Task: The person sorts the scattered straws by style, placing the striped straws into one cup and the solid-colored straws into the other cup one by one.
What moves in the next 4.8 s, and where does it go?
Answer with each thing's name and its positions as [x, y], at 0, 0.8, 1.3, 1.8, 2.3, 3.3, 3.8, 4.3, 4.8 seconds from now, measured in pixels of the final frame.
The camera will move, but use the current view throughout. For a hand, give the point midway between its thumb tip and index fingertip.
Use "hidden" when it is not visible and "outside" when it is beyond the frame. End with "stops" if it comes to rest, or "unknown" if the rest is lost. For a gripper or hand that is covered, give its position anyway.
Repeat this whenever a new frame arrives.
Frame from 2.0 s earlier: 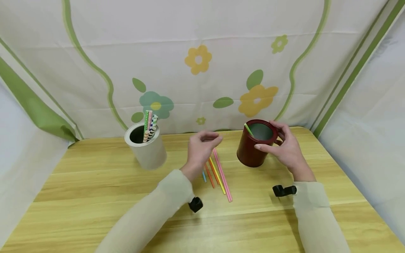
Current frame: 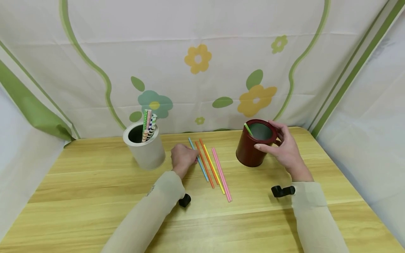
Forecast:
blue straw: [199, 160] [199, 159] [197, 157] [193, 156] [194, 147] [217, 116] [225, 113] [235, 119] [244, 126]
left hand: [197, 156] [195, 154] [193, 151] [193, 150] [192, 141] [216, 116] [226, 112] [236, 119] [244, 125]

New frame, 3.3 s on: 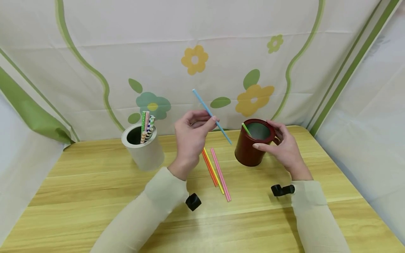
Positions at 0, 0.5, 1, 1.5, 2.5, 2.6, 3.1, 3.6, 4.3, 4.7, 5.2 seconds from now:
blue straw: [213, 117] [220, 113] [231, 119] [240, 126] [243, 125] [243, 125] [245, 126] [248, 131] stops
left hand: [213, 116] [222, 113] [233, 119] [241, 124] [248, 127] [248, 127] [249, 129] [249, 129] [233, 136] [210, 146] [202, 153]

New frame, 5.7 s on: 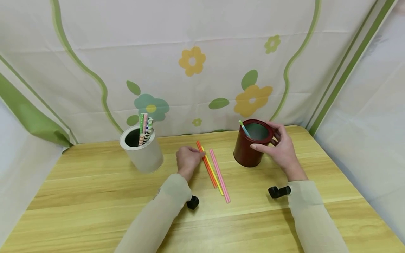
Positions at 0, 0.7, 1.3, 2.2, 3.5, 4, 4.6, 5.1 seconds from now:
orange straw: [206, 164] [206, 166] [205, 169] [198, 165] [210, 130] [221, 119] [232, 118] [238, 123]
left hand: [203, 155] [204, 157] [202, 156] [194, 150] [205, 122] [216, 112] [228, 111] [237, 118]

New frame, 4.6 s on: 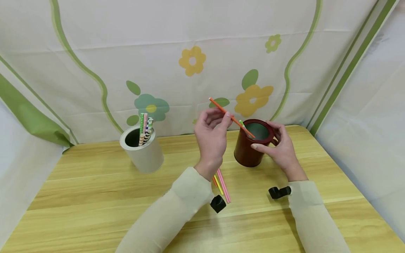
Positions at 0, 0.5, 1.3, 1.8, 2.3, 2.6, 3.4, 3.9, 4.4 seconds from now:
orange straw: [232, 118] [238, 123] [241, 126] [242, 129] [243, 129] [244, 129] stops
left hand: [228, 111] [238, 118] [241, 122] [243, 127] [245, 127] [247, 129] [243, 127] [225, 128] [203, 137]

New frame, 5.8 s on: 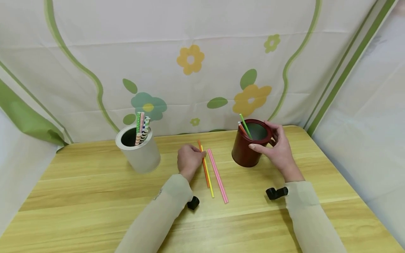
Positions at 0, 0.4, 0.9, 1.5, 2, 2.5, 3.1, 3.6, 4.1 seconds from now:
orange straw: [204, 164] [200, 166] [198, 166] [198, 165] [191, 164] [197, 159] [200, 133] [206, 121] [218, 117]
left hand: [204, 155] [201, 156] [199, 155] [198, 154] [192, 153] [197, 146] [197, 124] [203, 117] [212, 111]

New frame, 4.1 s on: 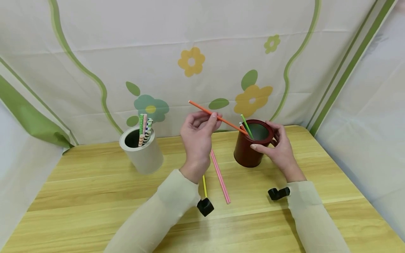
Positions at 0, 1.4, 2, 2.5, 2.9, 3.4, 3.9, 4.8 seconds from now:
orange straw: [218, 117] [238, 129] [239, 129] [240, 129] [240, 128] [244, 131] stops
yellow straw: [204, 184] [204, 184] [204, 184] [204, 184] [204, 184] [204, 184] [204, 184] [202, 173]
left hand: [213, 112] [234, 127] [238, 128] [239, 128] [241, 128] [241, 130] [236, 139] [202, 155]

